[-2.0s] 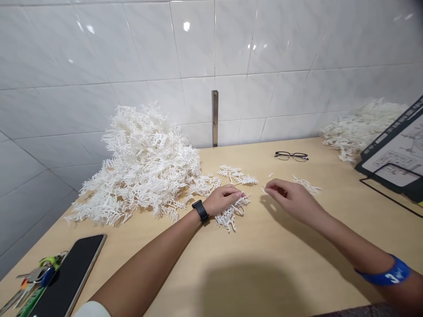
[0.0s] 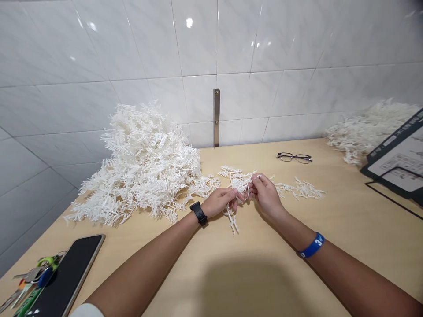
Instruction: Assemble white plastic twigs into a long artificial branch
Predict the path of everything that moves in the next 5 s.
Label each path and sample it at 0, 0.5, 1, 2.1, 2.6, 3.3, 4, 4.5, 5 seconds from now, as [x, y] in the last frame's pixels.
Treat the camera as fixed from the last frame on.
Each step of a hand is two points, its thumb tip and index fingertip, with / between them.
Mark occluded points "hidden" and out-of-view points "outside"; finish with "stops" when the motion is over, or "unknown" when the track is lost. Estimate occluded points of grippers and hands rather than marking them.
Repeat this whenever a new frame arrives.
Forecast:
white plastic branch: [237, 195] [233, 201] [233, 203] [230, 214] [225, 216] [232, 208] [235, 209] [234, 210] [231, 208]
left hand: [239, 190]/[243, 204] [235, 185]/[233, 193] [237, 188]/[235, 188] [235, 188]/[229, 199] [231, 183]/[225, 194] [236, 187]/[233, 194] [242, 199]/[239, 197] [241, 197]/[234, 195] [239, 191]/[235, 194]
right hand: [251, 175]/[252, 182] [237, 186]/[237, 187] [236, 192]/[233, 196] [231, 200]/[238, 209] [229, 203]/[238, 210] [234, 188]/[235, 190] [259, 179]/[263, 189] [242, 186]/[247, 196] [230, 196]/[240, 206]

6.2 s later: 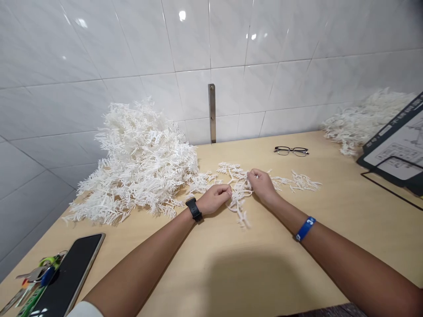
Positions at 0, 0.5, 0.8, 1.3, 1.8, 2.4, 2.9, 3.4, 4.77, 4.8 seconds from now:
white plastic branch: [239, 197] [237, 200] [238, 202] [240, 197] [238, 198] [237, 205] stops
left hand: [236, 193]/[228, 200] [235, 185]/[231, 192] [239, 190]/[235, 190] [239, 192]/[235, 188] [237, 189]/[231, 189] [234, 191]/[236, 191] [238, 193]/[233, 200] [236, 188]/[235, 198] [235, 189]/[227, 202] [235, 189]/[227, 201]
right hand: [244, 174]/[252, 183] [235, 183]/[233, 185] [234, 183]/[234, 185] [255, 171]/[259, 178] [260, 168]/[270, 178] [232, 188]/[238, 198] [232, 192]/[238, 201] stops

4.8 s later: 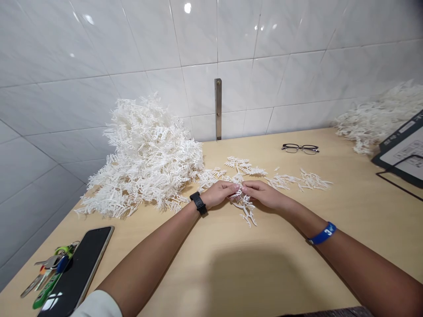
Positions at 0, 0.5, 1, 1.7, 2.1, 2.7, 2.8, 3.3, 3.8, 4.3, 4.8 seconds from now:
white plastic branch: [244, 202] [243, 203] [243, 203] [243, 201] [244, 198] [244, 202] [243, 203] [240, 206] [237, 205] [236, 201] [234, 206]
left hand: [242, 186]/[233, 198] [241, 184]/[234, 196] [238, 183]/[233, 191] [243, 185]/[237, 197] [247, 194]/[239, 197] [247, 194]/[240, 194] [245, 190]/[240, 192] [238, 182]/[231, 186] [242, 184]/[239, 189] [241, 184]/[240, 190] [238, 182]/[239, 186]
right hand: [241, 189]/[241, 197] [240, 193]/[250, 199] [243, 200]/[256, 202] [241, 187]/[244, 197] [250, 172]/[247, 179] [243, 184]/[244, 187] [240, 188]/[241, 190] [237, 197]/[247, 205] [237, 189]/[241, 197] [263, 180]/[271, 188] [236, 205]/[234, 201]

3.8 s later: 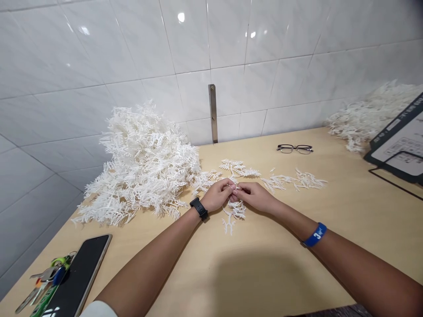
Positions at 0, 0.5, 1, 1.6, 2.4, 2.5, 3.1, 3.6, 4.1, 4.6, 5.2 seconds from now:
left hand: [238, 186]/[236, 191] [238, 187]/[237, 192] [235, 185]/[236, 188] [237, 185]/[231, 197] [237, 187]/[224, 196] [237, 187]/[224, 196] [229, 180]/[221, 192] [237, 189]/[232, 195] [240, 191]/[239, 193] [236, 188]/[232, 191] [237, 189]/[234, 193]
right hand: [234, 191]/[238, 200] [259, 181]/[267, 190] [234, 208]/[231, 204] [237, 195]/[234, 202] [233, 198]/[243, 205] [233, 199]/[243, 205] [235, 198]/[245, 205] [234, 187]/[240, 198] [273, 177]/[280, 183] [244, 199]/[234, 197] [241, 206]/[234, 203]

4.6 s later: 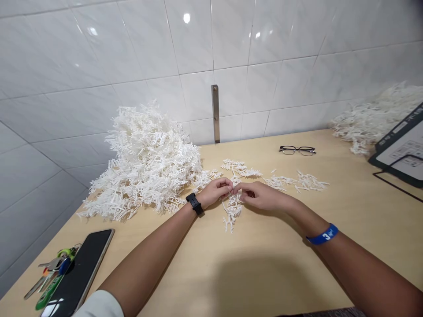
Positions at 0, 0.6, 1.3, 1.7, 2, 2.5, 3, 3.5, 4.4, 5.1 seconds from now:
white plastic branch: [233, 205] [231, 207] [238, 198] [236, 195] [236, 197] [233, 202] [234, 195] stops
left hand: [236, 188]/[232, 190] [237, 188]/[233, 193] [240, 190]/[235, 198] [237, 186]/[231, 193] [237, 191]/[233, 196] [238, 193]/[227, 199] [234, 187]/[230, 195] [238, 190]/[234, 195] [237, 191]/[233, 195] [235, 186]/[232, 191]
right hand: [243, 199]/[233, 197] [240, 206]/[233, 202] [242, 183]/[245, 187] [241, 179]/[243, 190] [236, 184]/[238, 190] [234, 198]/[244, 202] [254, 184]/[259, 190] [236, 188]/[249, 195] [234, 193]/[243, 201] [250, 186]/[258, 189]

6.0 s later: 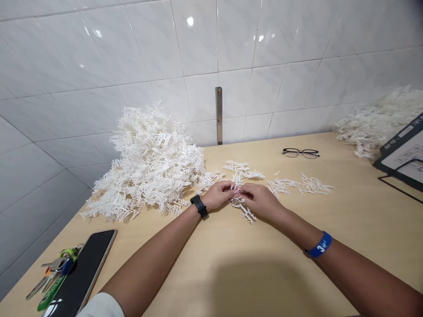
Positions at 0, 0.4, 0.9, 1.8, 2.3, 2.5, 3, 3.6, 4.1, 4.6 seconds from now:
right hand: [237, 195]/[245, 201] [238, 194]/[242, 201] [238, 198]/[249, 205] [263, 179]/[275, 188] [236, 193]/[238, 199] [236, 195]/[240, 201] [237, 195]/[248, 204] [240, 199]/[246, 206] [240, 196]/[245, 204] [239, 193]/[237, 202]

